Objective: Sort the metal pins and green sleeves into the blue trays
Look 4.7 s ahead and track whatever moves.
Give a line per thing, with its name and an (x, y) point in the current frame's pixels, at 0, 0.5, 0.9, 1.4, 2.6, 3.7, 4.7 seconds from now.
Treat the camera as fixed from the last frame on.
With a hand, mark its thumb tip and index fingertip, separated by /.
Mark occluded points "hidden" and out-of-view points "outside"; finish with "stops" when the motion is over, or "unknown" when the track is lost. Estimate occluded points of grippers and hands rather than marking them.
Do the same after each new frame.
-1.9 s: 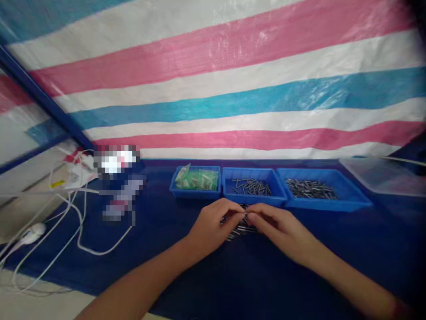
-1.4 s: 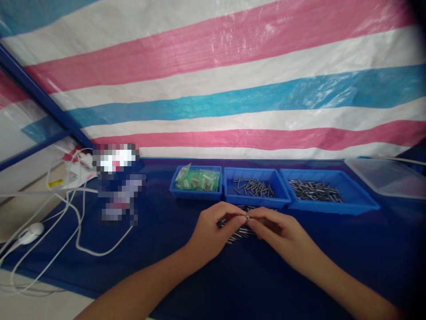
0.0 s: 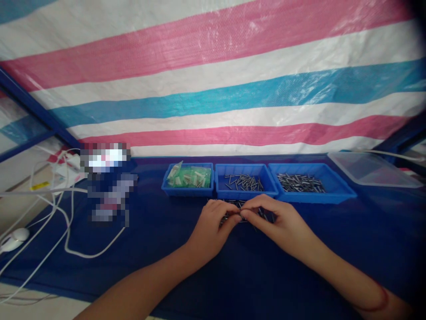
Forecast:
metal pin: hidden hidden hidden hidden (242, 212) (273, 173) hidden
left hand: (241, 218)/(241, 218) (244, 220)/(241, 218) (238, 216)/(235, 215) (237, 226)/(238, 223) (240, 218)/(242, 217) (243, 231)/(245, 216) (232, 218)/(231, 217)
right hand: (244, 213)/(242, 214) (243, 214)/(242, 218) (248, 214)/(242, 218) (289, 173)/(290, 174) (245, 212)/(243, 206) (285, 182)/(283, 182) (245, 216)/(240, 217)

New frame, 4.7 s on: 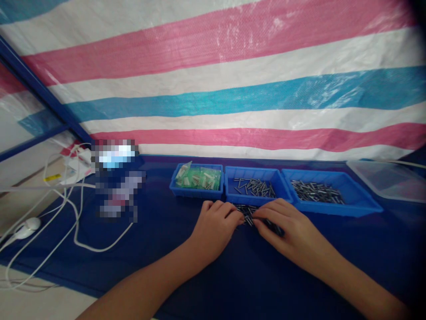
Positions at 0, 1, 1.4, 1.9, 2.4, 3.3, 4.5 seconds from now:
metal pin: hidden hidden hidden hidden hidden (252, 214) (294, 183)
left hand: (242, 223)/(241, 221) (248, 216)/(249, 215) (252, 226)/(254, 226) (246, 234)/(246, 233) (241, 223)/(249, 216) (247, 217)/(248, 220) (251, 233)/(254, 219)
right hand: (257, 222)/(251, 222) (252, 220)/(248, 226) (258, 218)/(258, 223) (320, 181)/(320, 177) (269, 214)/(266, 211) (255, 221)/(255, 218) (297, 191)/(295, 191)

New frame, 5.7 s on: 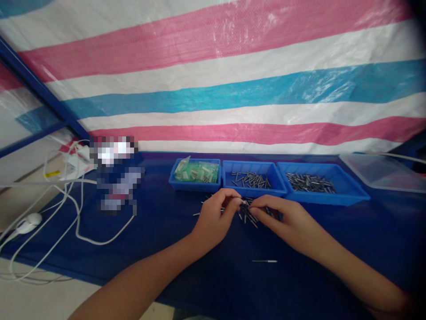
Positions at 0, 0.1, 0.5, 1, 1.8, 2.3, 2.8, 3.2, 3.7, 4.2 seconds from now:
metal pin with silver sleeve: (265, 261) (265, 261) (265, 261) (265, 261) (271, 250) (274, 245) (252, 206) (247, 193) (305, 164) hidden
left hand: (239, 199)/(241, 201) (240, 200)/(241, 201) (249, 208)/(251, 207) (251, 210)/(247, 209) (276, 318)/(288, 319) (273, 251)/(275, 252) (251, 211)/(250, 210) (250, 199)/(253, 194) (250, 215)/(251, 202) (252, 228)/(251, 222)
right hand: (253, 210)/(249, 213) (255, 204)/(252, 207) (255, 202)/(252, 202) (256, 203)/(252, 203) (319, 176)/(323, 181) (284, 201)/(274, 197) (258, 208)/(257, 211) (249, 192)/(249, 195) (317, 170)/(315, 176) (310, 174)/(306, 169)

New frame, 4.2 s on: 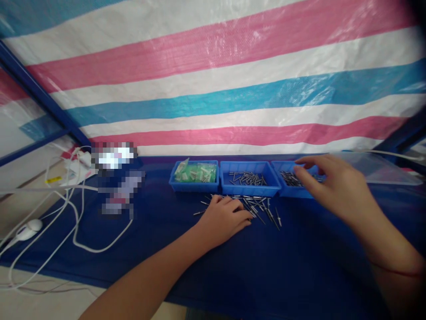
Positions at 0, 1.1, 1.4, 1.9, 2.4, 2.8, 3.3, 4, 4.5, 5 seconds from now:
left hand: (250, 223)/(249, 219) (243, 206)/(245, 205) (246, 206)/(245, 205) (244, 204)/(239, 203) (225, 225)/(217, 215) (222, 228)/(222, 225) (237, 217)/(234, 217) (234, 215)/(237, 214) (238, 203)/(239, 202) (234, 197)/(236, 197)
right hand: (299, 169)/(295, 165) (245, 202)/(242, 202) (246, 200)/(243, 200) (249, 201)/(247, 204) (296, 169)/(300, 170) (249, 201)/(248, 206) (243, 209)/(242, 215) (241, 211)/(238, 209) (244, 199)/(243, 200) (238, 201)/(238, 213)

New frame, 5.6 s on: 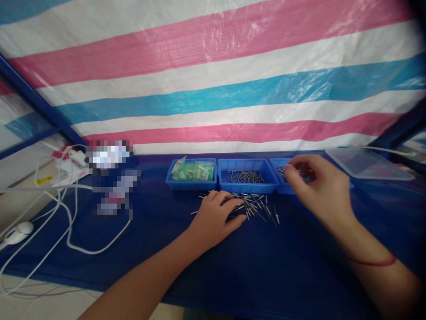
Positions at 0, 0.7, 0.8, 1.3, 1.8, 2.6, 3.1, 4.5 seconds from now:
left hand: (245, 218)/(244, 204) (239, 206)/(240, 207) (239, 203)/(240, 205) (241, 203)/(239, 199) (240, 202)/(239, 202) (240, 203)/(241, 204) (233, 212)/(232, 204) (235, 201)/(235, 199)
right hand: (286, 169)/(287, 167) (255, 195)/(251, 191) (247, 204)/(242, 201) (244, 203)/(242, 206) (240, 203)/(235, 204) (245, 199)/(245, 199) (305, 160)/(304, 158) (241, 205)/(238, 208)

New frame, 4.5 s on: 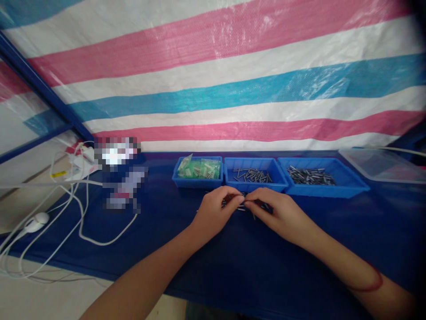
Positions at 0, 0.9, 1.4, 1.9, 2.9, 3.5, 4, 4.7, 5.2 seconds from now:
metal pin: (244, 199) (247, 199) (276, 167) hidden hidden hidden hidden hidden hidden
metal pin: hidden hidden hidden hidden hidden (242, 202) (250, 193) (242, 195) (251, 195)
left hand: (242, 199)/(242, 198) (250, 205)/(250, 204) (249, 206)/(244, 191) (242, 215)/(239, 208) (237, 210)/(238, 209) (239, 203)/(242, 204) (244, 205)/(244, 196) (238, 193)/(240, 191) (244, 200)/(246, 200)
right hand: (248, 203)/(245, 206) (251, 199)/(249, 200) (282, 175)/(279, 174) (294, 171)/(290, 169) (246, 214)/(243, 216) (244, 203)/(244, 209) (255, 196)/(253, 199) (244, 198)/(243, 207) (257, 193)/(258, 202)

